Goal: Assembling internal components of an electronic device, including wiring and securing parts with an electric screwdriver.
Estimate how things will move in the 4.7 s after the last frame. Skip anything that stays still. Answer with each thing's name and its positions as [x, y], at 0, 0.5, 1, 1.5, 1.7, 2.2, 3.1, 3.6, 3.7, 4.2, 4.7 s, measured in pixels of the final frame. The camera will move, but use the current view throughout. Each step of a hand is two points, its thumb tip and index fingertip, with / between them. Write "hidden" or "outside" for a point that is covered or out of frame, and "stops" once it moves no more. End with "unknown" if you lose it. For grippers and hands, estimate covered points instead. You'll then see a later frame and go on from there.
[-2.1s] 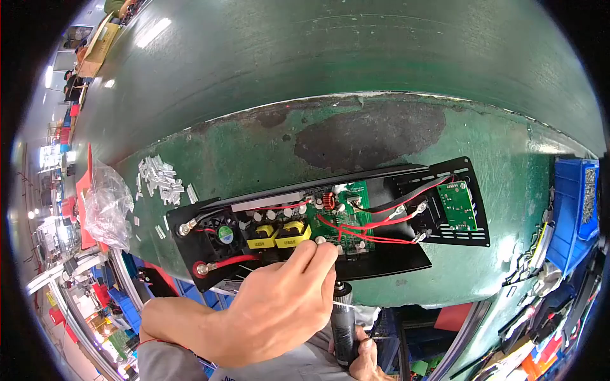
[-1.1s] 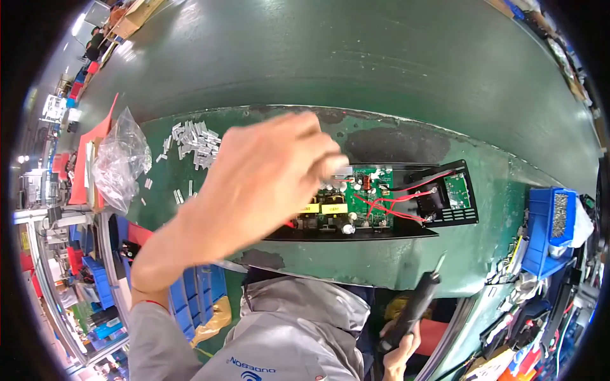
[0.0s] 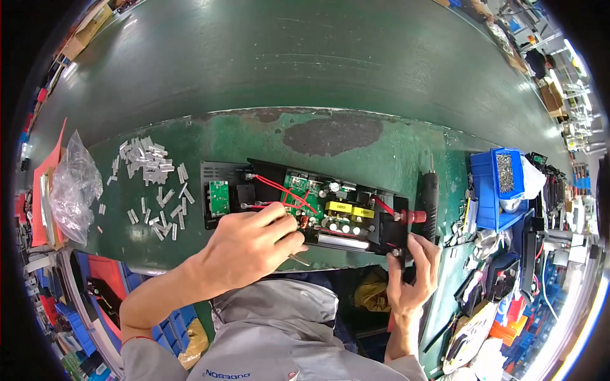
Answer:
black open inverter chassis with circuit board: [319, 208] [305, 224] [299, 227] [299, 221] [297, 220] [293, 206] stops
metal tweezers: [295, 259] [327, 261] [359, 261] [370, 248] [364, 240] [364, 225] [187, 242] [132, 244] [132, 243] [136, 243] [139, 243]
left hand: [295, 255]/[293, 242] [274, 265]/[277, 253] [352, 261]/[356, 237] [360, 253]/[355, 237] [357, 247]/[348, 233] [365, 247]/[363, 224] [145, 267]/[169, 256] [112, 250]/[138, 235] [113, 249]/[138, 233] [116, 247]/[143, 235] [121, 244]/[149, 234]
right hand: [393, 255]/[412, 234] [390, 248]/[415, 221] [376, 256]/[401, 241] [391, 248]/[403, 233] [391, 246]/[401, 229] [385, 241]/[399, 226] [374, 243]/[365, 228] [182, 189]/[177, 181] [187, 191]/[185, 180] [170, 175]/[174, 161] [136, 149]/[130, 140]

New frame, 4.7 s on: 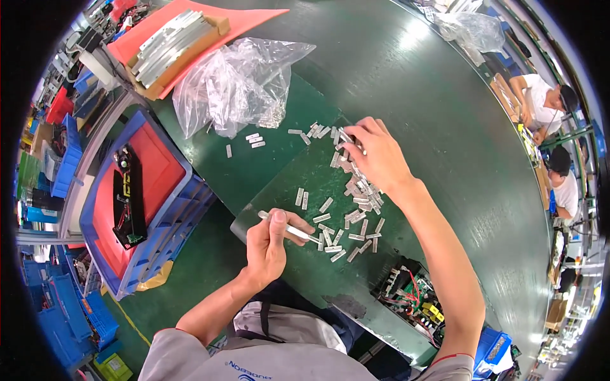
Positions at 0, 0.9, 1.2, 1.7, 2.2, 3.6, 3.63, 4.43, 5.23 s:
black electric screwdriver: [448, 345] [448, 345] [448, 345] [448, 345] [448, 345] [448, 345] [448, 345] [448, 345] [391, 371]
metal tweezers: [290, 229] [290, 229] [288, 226] [284, 213] [423, 297] [411, 334] [411, 334] [410, 328] [418, 322]
small metal clamp bar: hidden hidden hidden hidden [418, 334] [428, 345] [426, 344] hidden hidden
pile of small metal bars: [355, 171] [348, 195] [345, 200] [353, 192] stops
left hand: [273, 212]/[300, 227] [274, 211]/[298, 227] [271, 210]/[296, 224] [292, 217]/[294, 209] [419, 310]/[428, 298] [405, 334]/[423, 332] [405, 334]/[423, 332] [407, 327]/[425, 325] [416, 319]/[427, 319]
right hand: [345, 144]/[344, 128] [350, 171]/[353, 166] [326, 171]/[329, 166] [352, 186]/[355, 163] [421, 335]/[422, 328] [419, 352]/[428, 348] [415, 351]/[425, 346] [428, 337]/[440, 333] [364, 380]/[362, 371]

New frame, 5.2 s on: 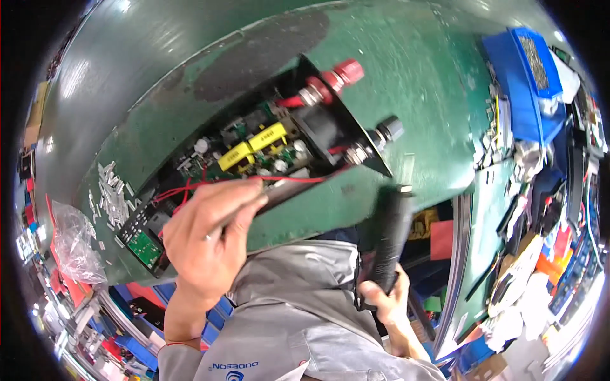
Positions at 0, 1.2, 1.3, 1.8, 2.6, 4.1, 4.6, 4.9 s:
black open inverter chassis with circuit board: [250, 162] [250, 162] [250, 162] [250, 162] [250, 162] [240, 178] stops
black electric screwdriver: [389, 243] [330, 262] [330, 262] [332, 266] [348, 268] [358, 284] stops
metal tweezers: [238, 210] [240, 203] [240, 203] [240, 202] [253, 230] [240, 272] stops
right hand: [358, 284]/[366, 259] [370, 279]/[327, 283] [368, 281]/[327, 282] [367, 286]/[332, 279] [382, 277]/[344, 286] [388, 292]/[347, 300] stops

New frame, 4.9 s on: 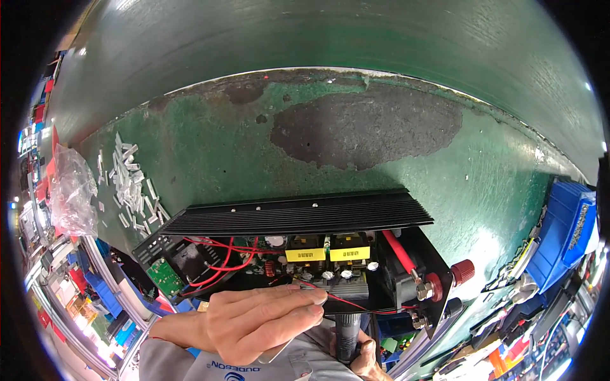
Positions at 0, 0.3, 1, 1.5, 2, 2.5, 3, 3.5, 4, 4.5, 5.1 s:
black open inverter chassis with circuit board: [300, 255] [299, 256] [298, 250] [301, 252] [285, 244] stops
black electric screwdriver: [347, 335] [346, 335] [352, 331] [353, 329] hidden hidden hidden [486, 244] stops
metal tweezers: [278, 349] [277, 348] [213, 280] [290, 328] [272, 317] [125, 224] [129, 196] [218, 362] [221, 332] [248, 300] [238, 308]
small metal clamp bar: hidden hidden hidden hidden hidden hidden hidden hidden [321, 296] [322, 313] [276, 300]
left hand: [307, 315]/[312, 303] [303, 312]/[310, 304] [293, 302]/[299, 287] [288, 306]/[310, 283] [303, 325]/[313, 318] [128, 216]/[122, 211] [132, 196]/[125, 190] [230, 346]/[214, 341] [217, 337]/[245, 321] [256, 315]/[255, 294] [254, 300]/[245, 309]
right hand: [367, 346]/[329, 332] [359, 346]/[330, 332] [366, 343]/[339, 327] [360, 325]/[324, 342] [411, 329]/[386, 328] [473, 298]/[497, 281] [441, 335]/[472, 319] [237, 345]/[225, 347] [328, 297]/[325, 293] [335, 300]/[333, 293] [458, 285]/[483, 284]

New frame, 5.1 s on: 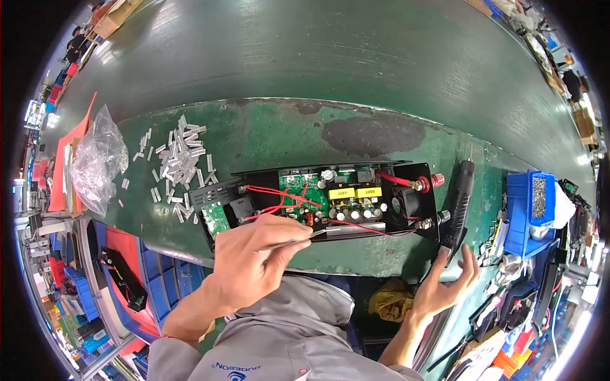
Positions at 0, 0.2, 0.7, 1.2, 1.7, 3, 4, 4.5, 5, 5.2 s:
black electric screwdriver: [458, 208] [458, 208] [346, 304] [340, 294] [347, 307] [350, 315] [349, 312] [354, 317] [357, 320] [358, 321]
metal tweezers: [286, 243] [298, 241] [304, 228] [300, 226] [303, 248] [296, 264] [298, 259] [296, 248] [297, 258] [296, 259]
small metal clamp bar: [321, 231] [336, 227] [337, 223] [332, 222] hidden hidden hidden hidden hidden hidden
left hand: [298, 241]/[297, 234] [313, 240]/[313, 231] [317, 228]/[318, 221] [314, 227]/[314, 218] [311, 241]/[317, 228] [309, 254]/[318, 233] [310, 251]/[317, 232] [313, 239]/[315, 227] [309, 253]/[316, 232] [308, 252]/[316, 232]
right hand: [447, 253]/[466, 244] [439, 243]/[470, 230] [323, 335]/[342, 318] [353, 320]/[339, 306] [369, 320]/[331, 323] [377, 324]/[328, 328] [378, 323]/[331, 327] [381, 326]/[330, 332] [382, 324]/[336, 332] [379, 323]/[331, 335]

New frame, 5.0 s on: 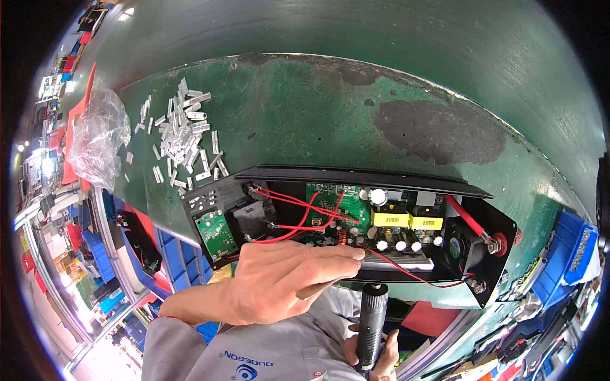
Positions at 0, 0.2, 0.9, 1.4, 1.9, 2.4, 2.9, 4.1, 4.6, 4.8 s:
black open inverter chassis with circuit board: [353, 227] [353, 227] [353, 227] [361, 230] [356, 233] [357, 234] [356, 232] [402, 184] [404, 218] [411, 221]
black electric screwdriver: [371, 326] [372, 326] [367, 321] [363, 327] [361, 326] [358, 327] [358, 327] [485, 333] stops
metal tweezers: [319, 286] [317, 288] [256, 314] [285, 241] [261, 265] [273, 261] [264, 258] hidden hidden hidden
left hand: [335, 273]/[348, 263] [334, 273]/[347, 264] [315, 293]/[320, 275] [365, 295]/[372, 275] [339, 297]/[362, 258] [329, 291]/[358, 256] [332, 294]/[364, 257] [356, 216]/[341, 240] [239, 367]/[328, 261] outside/[426, 305]
right hand: [394, 331]/[347, 327] [391, 329]/[342, 328] [367, 347]/[349, 322] [361, 346]/[338, 326] [354, 348]/[340, 323] [370, 343]/[343, 321] [368, 330]/[316, 336] [448, 317]/[466, 309] [415, 260]/[417, 249] [403, 285]/[408, 273]

